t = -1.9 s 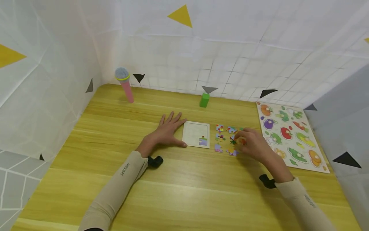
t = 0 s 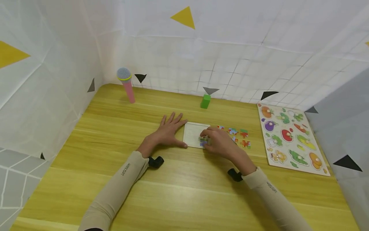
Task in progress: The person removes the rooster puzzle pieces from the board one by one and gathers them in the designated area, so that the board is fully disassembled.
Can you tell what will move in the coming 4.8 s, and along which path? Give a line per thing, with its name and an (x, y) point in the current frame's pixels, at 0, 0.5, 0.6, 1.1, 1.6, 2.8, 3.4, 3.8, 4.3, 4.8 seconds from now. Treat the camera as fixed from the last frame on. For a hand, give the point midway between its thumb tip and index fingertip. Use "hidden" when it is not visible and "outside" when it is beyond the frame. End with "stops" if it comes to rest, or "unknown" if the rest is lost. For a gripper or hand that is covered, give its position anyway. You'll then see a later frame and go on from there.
purple and green puzzle piece: (204, 142) (204, 142) (204, 142) (205, 142) (205, 142) (227, 150) (239, 151) (244, 152) (247, 154) hidden
right hand: (207, 142) (206, 143) (205, 143) (205, 144) (206, 144) (229, 151) (240, 152) (244, 154) (248, 156) unknown

